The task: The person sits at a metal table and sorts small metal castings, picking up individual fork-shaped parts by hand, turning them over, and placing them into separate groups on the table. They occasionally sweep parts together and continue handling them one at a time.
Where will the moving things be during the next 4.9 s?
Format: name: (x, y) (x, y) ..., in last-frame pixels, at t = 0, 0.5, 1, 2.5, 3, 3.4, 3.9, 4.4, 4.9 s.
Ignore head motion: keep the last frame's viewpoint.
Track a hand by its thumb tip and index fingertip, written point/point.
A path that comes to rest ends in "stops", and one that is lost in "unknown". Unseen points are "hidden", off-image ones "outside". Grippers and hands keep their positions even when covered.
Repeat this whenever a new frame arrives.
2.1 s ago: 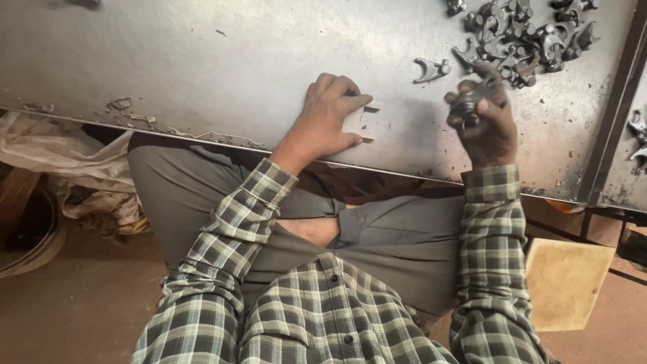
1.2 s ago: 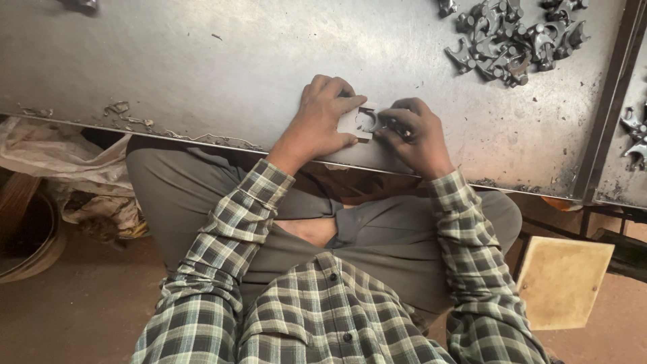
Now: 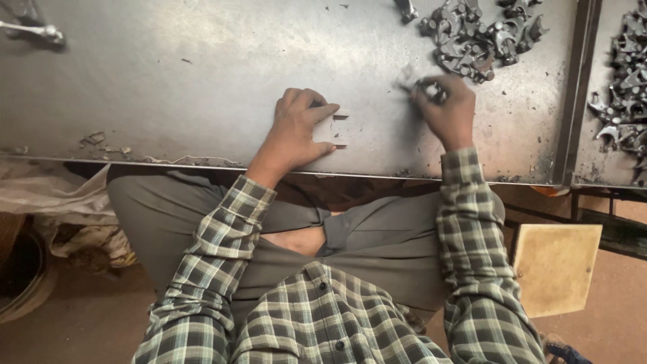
bunch of metal fork castings: (436, 93) (389, 136) (399, 141) hidden hidden hidden hidden hidden hidden
metal fork casting: (413, 84) (358, 129) (389, 130) hidden hidden hidden hidden hidden hidden
metal fork casting: hidden hidden hidden hidden (371, 94) (366, 98) (363, 131) (354, 126) hidden
left hand: (332, 150)/(336, 110) (334, 149)/(340, 109) (318, 151)/(324, 111) (333, 156)/(337, 117) (333, 150)/(337, 111) stops
right hand: (416, 91)/(424, 79) (366, 139)/(369, 120) (418, 142)/(410, 125) unknown

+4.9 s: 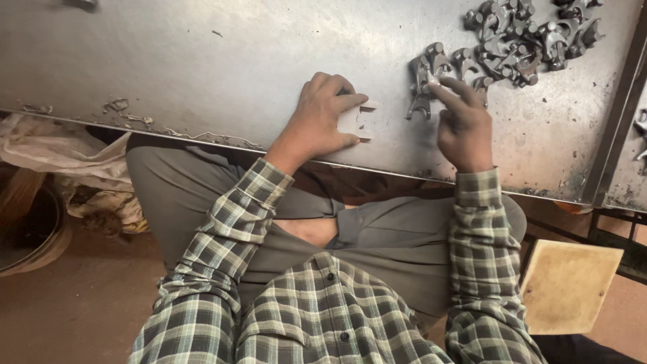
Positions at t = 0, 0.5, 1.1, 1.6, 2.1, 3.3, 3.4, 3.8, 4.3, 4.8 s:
metal fork casting: (420, 102) (393, 120) (377, 122) (495, 111) hidden hidden hidden hidden hidden hidden
metal fork casting: hidden hidden hidden (437, 121) (439, 121) (381, 122) (389, 121) hidden hidden hidden
metal fork casting: (420, 73) (420, 73) (420, 73) (420, 73) (420, 73) (420, 73) (420, 73) (420, 73) (406, 113) (372, 123)
right hand: (446, 115)/(433, 88) (398, 131)/(405, 110) (383, 136)/(389, 113) (462, 111)/(476, 104) (426, 122)/(436, 107) (400, 134)/(398, 109) (409, 128)/(408, 107) (435, 91)/(439, 78) (411, 121)/(414, 101) (384, 130)/(392, 114)

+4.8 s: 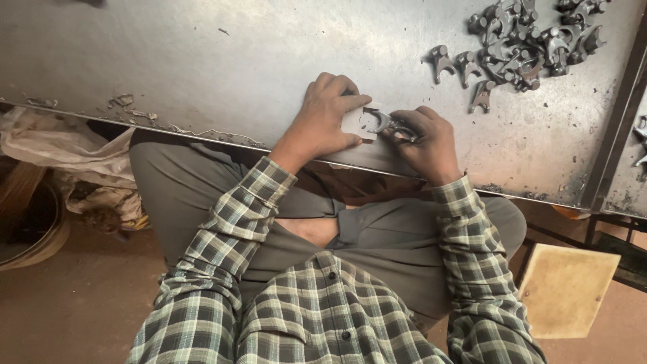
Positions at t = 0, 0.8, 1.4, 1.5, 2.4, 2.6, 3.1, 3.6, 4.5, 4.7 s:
metal fork casting: (441, 63) (441, 63) (429, 56) (439, 66) (384, 121) (384, 120) hidden hidden hidden hidden
metal fork casting: (482, 96) (482, 96) (482, 96) (482, 96) (482, 96) (482, 96) (482, 96) (448, 113) (387, 122) (379, 121)
left hand: (358, 141)/(368, 102) (336, 141)/(348, 100) (344, 144)/(355, 101) (346, 144)/(357, 101) (362, 140)/(370, 101) (361, 139)/(371, 100) (358, 141)/(369, 102) (358, 143)/(368, 102) (361, 139)/(372, 101) (361, 137)/(371, 99)
right hand: (386, 132)/(395, 115) (625, 107)/outside (410, 60)/(422, 44) (419, 72)/(431, 50) (393, 129)/(400, 112) (391, 128)/(398, 111) (487, 102)/(485, 82) (458, 120)/(456, 98) (395, 134)/(403, 116) (386, 134)/(394, 113)

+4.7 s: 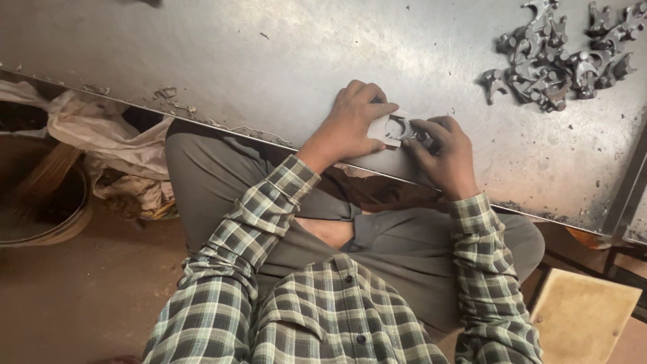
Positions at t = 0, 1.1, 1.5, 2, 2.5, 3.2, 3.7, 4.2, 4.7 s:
metal fork casting: (492, 84) (443, 133) (429, 138) (400, 128) (458, 137) hidden hidden hidden hidden
pile of metal fork castings: (558, 61) (558, 61) (558, 61) (558, 61) (558, 61) (534, 67) (498, 84) stops
metal fork casting: hidden hidden hidden hidden hidden hidden (456, 125) (452, 130) (417, 138)
left hand: (382, 146)/(395, 110) (370, 149)/(385, 110) (373, 149)/(387, 111) (368, 148)/(383, 109) (358, 148)/(374, 109) (361, 152)/(375, 114) (365, 154)/(380, 114) (367, 152)/(381, 114) (374, 152)/(389, 114)
right hand: (407, 145)/(416, 124) (451, 133)/(455, 124) (428, 149)/(437, 132) (400, 142)/(413, 119) (464, 149)/(467, 135) (583, 22)/(590, 22) (463, 86)/(494, 63) (447, 140)/(460, 137) (416, 149)/(428, 132)

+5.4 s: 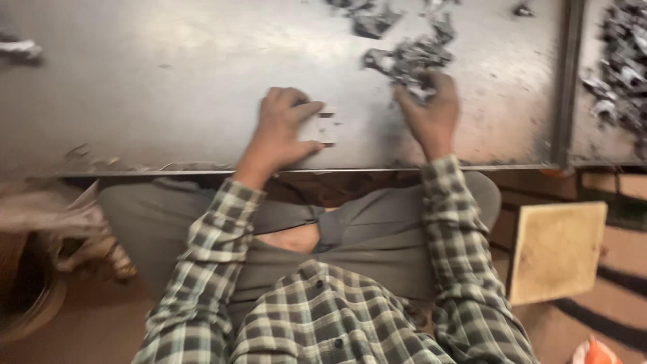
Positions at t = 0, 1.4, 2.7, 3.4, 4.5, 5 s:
metal fork casting: (409, 93) (351, 120) (336, 123) hidden hidden hidden
metal fork casting: hidden (414, 107) (414, 107) (403, 120) (339, 125) (477, 88)
left hand: (317, 150)/(319, 108) (292, 149)/(292, 106) (311, 150)/(310, 105) (316, 152)/(319, 108) stops
right hand: (399, 91)/(417, 77) (351, 116)/(357, 102) (343, 132)/(348, 114) (389, 123)/(390, 104) (344, 137)/(348, 115) (454, 80)/(461, 72)

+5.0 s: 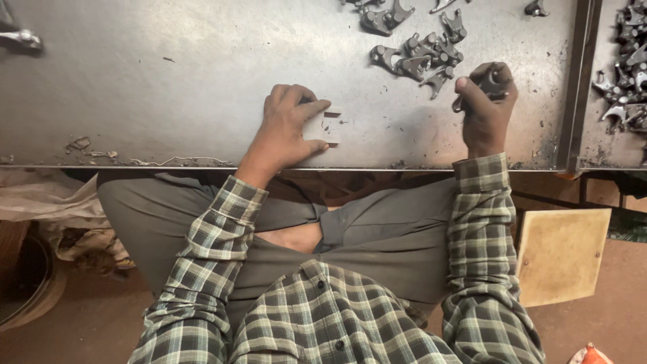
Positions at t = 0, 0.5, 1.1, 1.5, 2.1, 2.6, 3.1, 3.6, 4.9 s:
metal fork casting: (437, 81) (411, 103) (348, 123) (343, 125) hidden hidden hidden hidden hidden
metal fork casting: (384, 57) (384, 57) (384, 57) (384, 57) (384, 57) (378, 56) (372, 122) (362, 124) (400, 129)
metal fork casting: (412, 68) (412, 68) (412, 68) (412, 68) (412, 68) (412, 68) (412, 68) (412, 68) (380, 105)
left hand: (323, 149)/(327, 106) (326, 149)/(328, 105) (326, 147)/(329, 104) (319, 148)/(323, 105) (310, 148)/(313, 105) (318, 149)/(322, 106) (324, 148)/(327, 105) stops
right hand: (461, 80)/(470, 72) (413, 109)/(422, 92) (359, 135)/(362, 116) (357, 136)/(351, 113) (538, 61)/(565, 59) (363, 65)/(373, 46) (383, 119)/(389, 107) (366, 133)/(370, 115) (396, 102)/(389, 92)

